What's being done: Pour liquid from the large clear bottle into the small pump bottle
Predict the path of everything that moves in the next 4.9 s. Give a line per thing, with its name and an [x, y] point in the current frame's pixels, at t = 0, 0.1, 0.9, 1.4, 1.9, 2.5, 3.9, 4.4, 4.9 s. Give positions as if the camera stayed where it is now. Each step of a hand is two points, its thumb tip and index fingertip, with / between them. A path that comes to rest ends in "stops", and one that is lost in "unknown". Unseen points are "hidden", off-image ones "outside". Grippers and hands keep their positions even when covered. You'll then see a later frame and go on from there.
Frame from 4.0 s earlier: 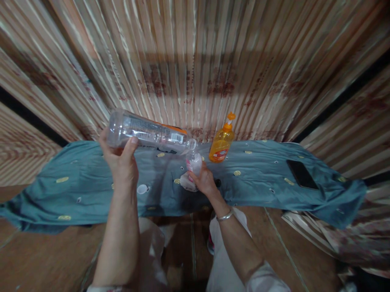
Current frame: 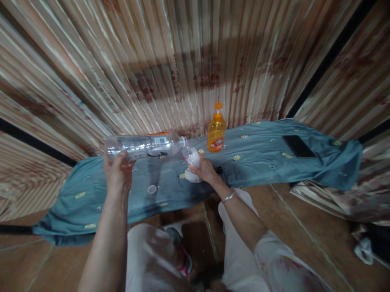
large clear plastic bottle: [144, 146] [142, 145] [143, 140] [144, 137] [144, 136] [144, 135] [146, 132] [147, 130] [148, 128]
left hand: [130, 152]/[119, 143] [129, 151]/[119, 141] [130, 144]/[114, 136] [130, 141]/[113, 131] [129, 140]/[112, 128] [130, 139]/[111, 126] [131, 133]/[111, 117] unknown

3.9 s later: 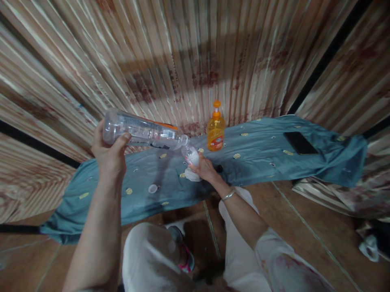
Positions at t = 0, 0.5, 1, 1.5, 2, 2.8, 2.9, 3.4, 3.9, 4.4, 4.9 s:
large clear plastic bottle: [144, 132] [145, 130] [146, 128] [146, 127] [146, 125] [147, 121] [147, 121] [146, 120] [147, 119] [147, 121] [143, 124]

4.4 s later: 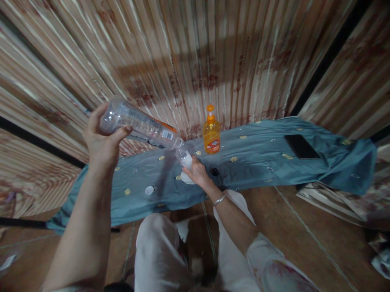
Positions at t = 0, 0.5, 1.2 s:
large clear plastic bottle: [140, 127] [135, 130] [138, 147]
left hand: [133, 128]/[110, 106] [127, 133]/[103, 112] [124, 154]/[104, 143]

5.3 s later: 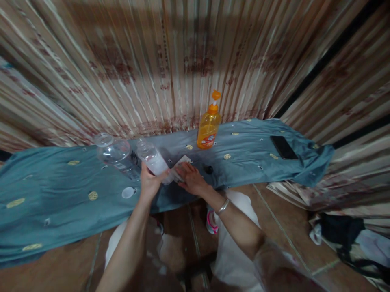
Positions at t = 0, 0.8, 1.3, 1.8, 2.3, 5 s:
small clear bottle with pink label: [155, 161] [164, 160] [169, 160] [172, 161] hidden [149, 162]
white tissue: [182, 165] [175, 143] [179, 160] [176, 145] [180, 148] [177, 173]
right hand: [178, 184]/[176, 169] [177, 152]/[171, 138] [177, 151]/[171, 145] [174, 139]/[169, 142] [176, 141]/[174, 144] [171, 159]/[171, 166]

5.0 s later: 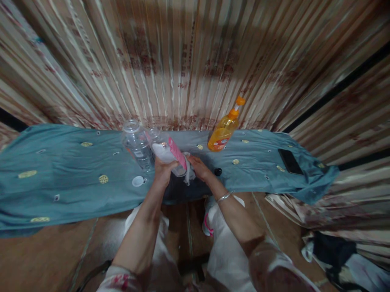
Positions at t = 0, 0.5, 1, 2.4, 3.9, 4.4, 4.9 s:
small clear bottle with pink label: [167, 153] [164, 152] [171, 152] [171, 151] [190, 191] [190, 196] [192, 164]
white tissue: [188, 169] [183, 181] [195, 160] [202, 153] hidden hidden hidden
small black bottle cap: [218, 172] [218, 172] [218, 172] [218, 172] [204, 186] [199, 191] [197, 153]
left hand: [180, 158]/[175, 147] [177, 158]/[167, 145] [183, 162]/[167, 146] [181, 158]/[160, 143] [196, 214]/[179, 181] [196, 218]/[180, 187] [198, 179]/[185, 157]
right hand: [185, 155]/[184, 161] [182, 165]/[180, 172] [197, 150]/[194, 154] [195, 163]/[191, 154] [208, 196]/[194, 187] [190, 207]/[203, 189] [201, 158]/[196, 152]

